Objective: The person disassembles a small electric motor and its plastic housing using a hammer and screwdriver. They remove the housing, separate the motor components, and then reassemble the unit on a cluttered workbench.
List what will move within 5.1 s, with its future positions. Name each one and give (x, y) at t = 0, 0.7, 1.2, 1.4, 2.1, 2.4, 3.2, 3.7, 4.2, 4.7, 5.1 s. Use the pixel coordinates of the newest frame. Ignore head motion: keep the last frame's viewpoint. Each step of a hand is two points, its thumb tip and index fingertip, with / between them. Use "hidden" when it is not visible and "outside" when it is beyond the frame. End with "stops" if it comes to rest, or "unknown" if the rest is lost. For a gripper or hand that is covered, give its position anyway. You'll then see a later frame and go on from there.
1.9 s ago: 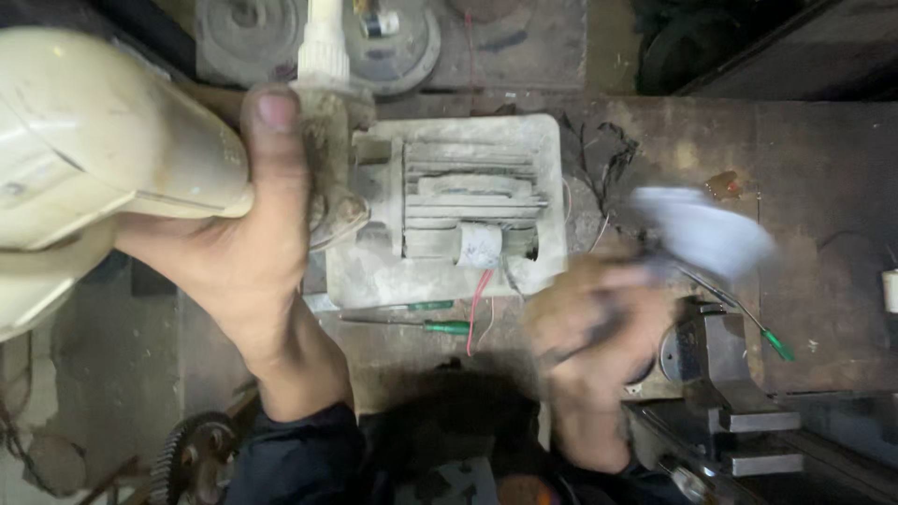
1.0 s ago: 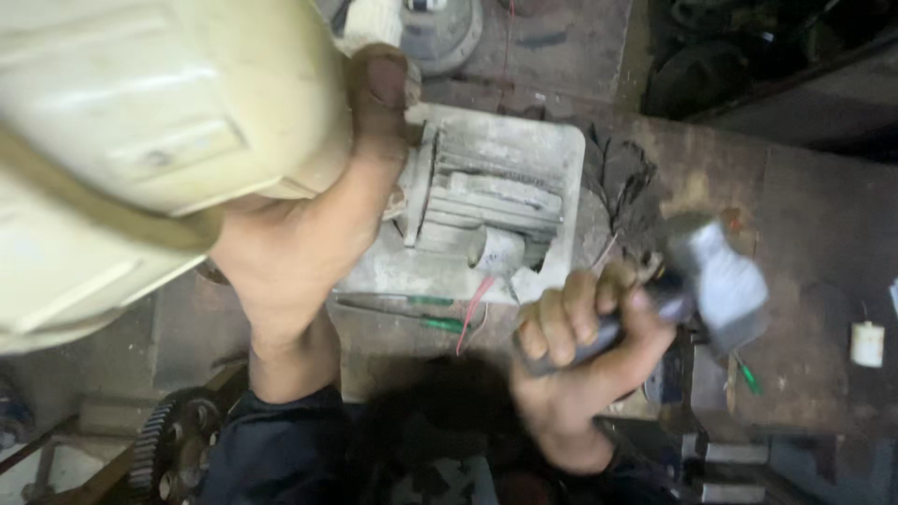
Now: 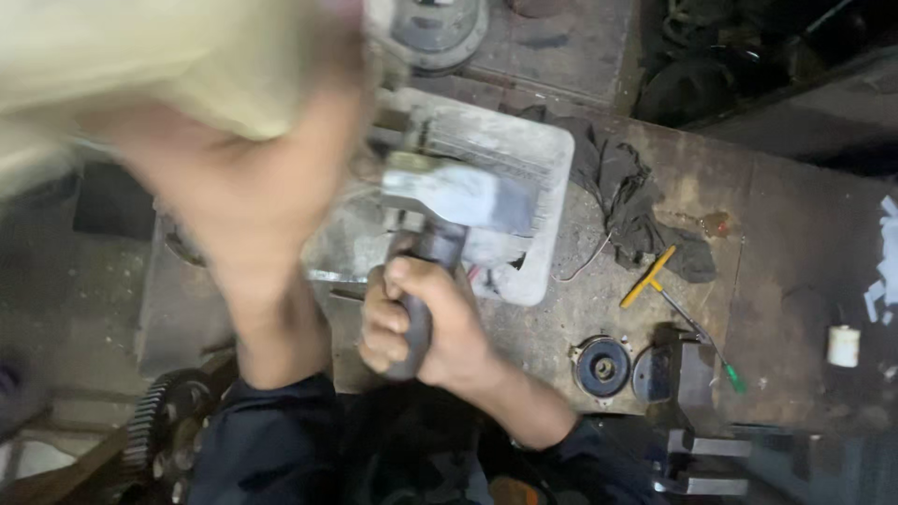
short-handled steel hammer: (442, 231) (509, 355) (517, 340) (514, 337) (514, 337) (514, 337) (514, 337) (514, 337) (514, 337) (508, 352) (533, 363)
electric pump motor with pipes and plastic base: (400, 175) (405, 196) (411, 210) (409, 216) (514, 243) (438, 264) (444, 242) (438, 267) (577, 286) (565, 294) (555, 293)
left hand: (340, 60)/(276, 20) (338, 67)/(313, 73) (340, 83)/(320, 100) (347, 75)/(322, 87) (539, 195)/(554, 147) (642, 326)/(586, 266) (350, 132)/(425, 125) (315, 196)/(327, 159) (648, 407)/(609, 331) (514, 376)/(491, 336) (489, 367)/(480, 343)
right hand: (441, 275)/(441, 297) (505, 375)/(532, 366) (523, 345)/(555, 331) (566, 272)/(558, 255) (636, 171)/(643, 158) (419, 309)/(458, 253) (502, 343)/(544, 272) (503, 322)/(542, 271) (403, 350)/(463, 247) (506, 379)/(534, 352) (541, 406)/(544, 393)

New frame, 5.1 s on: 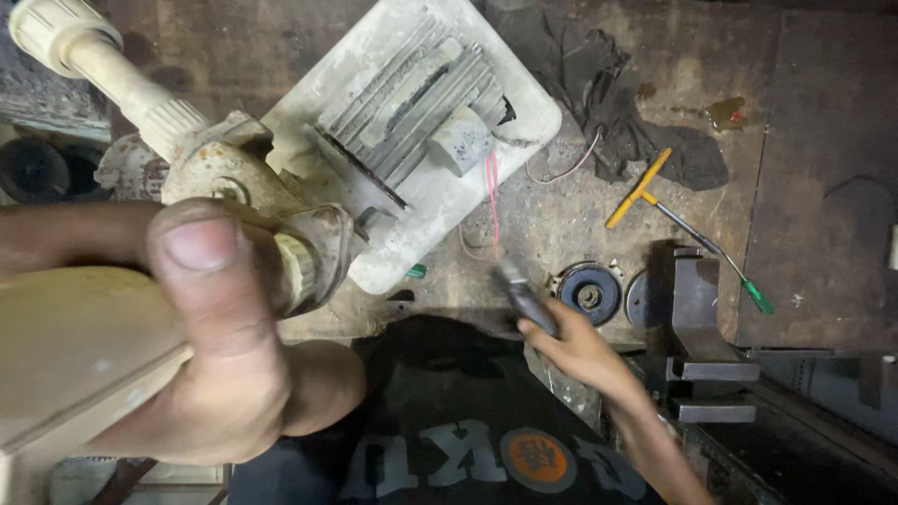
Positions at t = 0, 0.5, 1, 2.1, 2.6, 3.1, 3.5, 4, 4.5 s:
short-handled steel hammer: (516, 288) (493, 194) (539, 155) (465, 200) (506, 189) (517, 162) (419, 223) (401, 212) (383, 75)
electric pump motor with pipes and plastic base: (351, 166) (347, 164) (336, 156) (327, 157) (327, 177) (321, 178) (302, 177) (316, 177) (324, 192)
left hand: (270, 255)/(231, 223) (257, 249)/(246, 224) (261, 258)/(238, 235) (197, 267)/(144, 286) (196, 259)/(147, 282) (206, 265)/(169, 289) (199, 273)/(170, 298) (208, 309)/(190, 334) (233, 315)/(197, 349)
right hand: (522, 330)/(530, 318) (487, 265)/(478, 280) (537, 205)/(511, 231) (481, 288)/(471, 291) (508, 259)/(494, 276) (524, 246)/(506, 279) (452, 267)/(450, 297) (415, 260)/(422, 290) (398, 57)/(385, 116)

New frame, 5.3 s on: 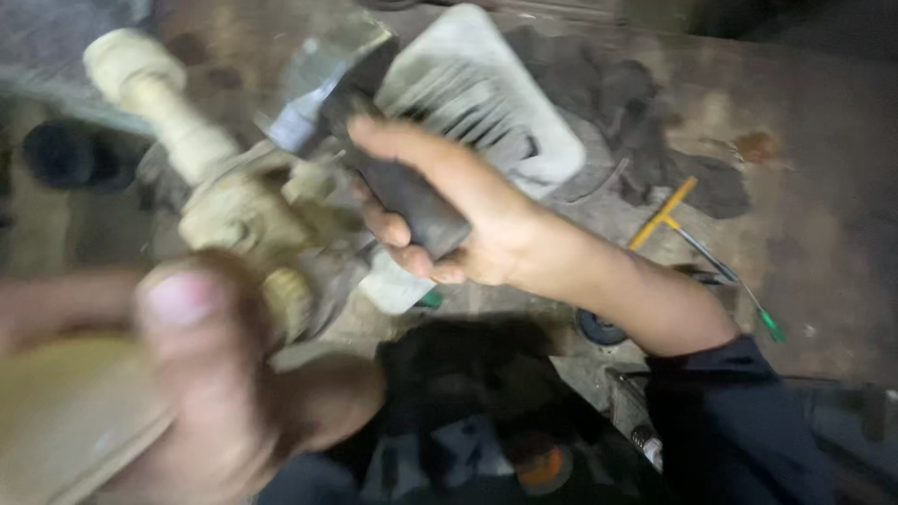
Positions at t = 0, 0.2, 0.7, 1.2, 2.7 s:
short-handled steel hammer: (358, 133) (529, 89) (469, 139) (717, 240) (568, 316)
electric pump motor with pipes and plastic base: (351, 196) (362, 197) (361, 215) (387, 231) (385, 199)
left hand: (310, 266)/(242, 266) (283, 319)/(214, 333) (286, 290)/(204, 284) (294, 290)/(219, 273) (288, 297)/(268, 264)
right hand: (410, 103)/(395, 169) (487, 22)/(427, 89) (355, 84)/(343, 166) (627, 270)/(622, 256) (555, 86)/(558, 75)

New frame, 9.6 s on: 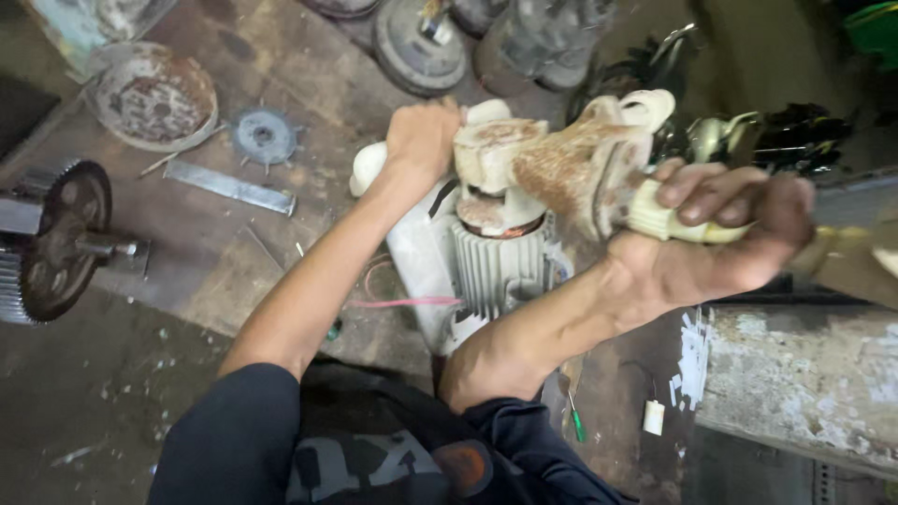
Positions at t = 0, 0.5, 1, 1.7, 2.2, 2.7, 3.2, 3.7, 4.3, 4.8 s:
electric pump motor with pipes and plastic base: (498, 217) (532, 263) (562, 291) (567, 334) (576, 329) (560, 329) (567, 309) (546, 294) (532, 292) (556, 308)
left hand: (460, 112)/(442, 122) (533, 122)/(508, 132) (594, 161)/(564, 172) (619, 261)/(601, 246) (752, 453)/(734, 419) unknown
right hand: (799, 181)/(732, 214) (859, 364)/(788, 360) (856, 445)/(807, 439) (766, 477)/(734, 474) outside/(762, 502) (770, 463)/(741, 464) (785, 433)/(756, 430) (769, 347)/(738, 346) (696, 333)/(662, 338) (745, 347)/(731, 342)

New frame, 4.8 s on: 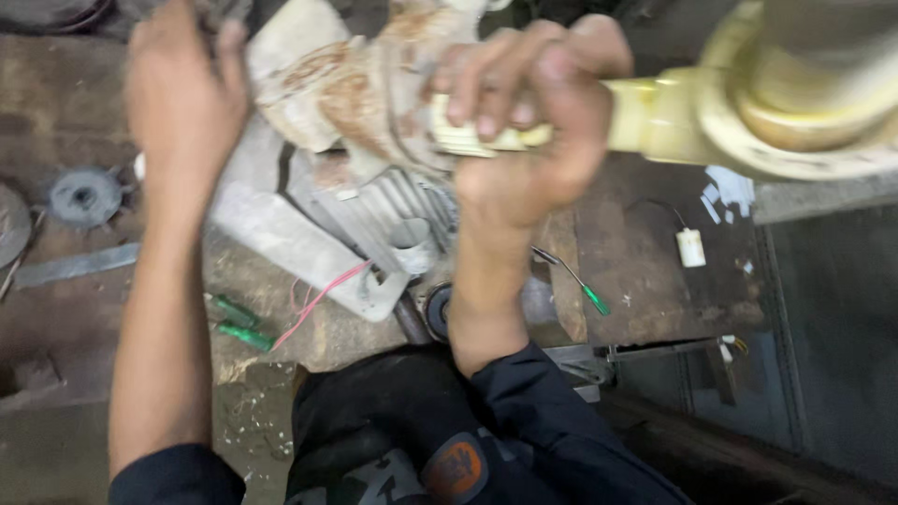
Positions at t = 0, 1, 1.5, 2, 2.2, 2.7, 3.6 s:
electric pump motor with pipes and plastic base: (358, 182) (368, 142) (428, 119) (417, 119) (414, 121) (418, 119) (462, 132)
left hand: (230, 36)/(205, 28) outside/(234, 16) outside/(335, 11) (336, 9)/(324, 22) (336, 5)/(311, 16) outside/(315, 5) (424, 37)/(416, 14)
right hand: (568, 66)/(546, 73) outside outside/(632, 9) outside/(604, 11) outside/(595, 18) (618, 17)/(602, 43) (648, 63)/(633, 87)

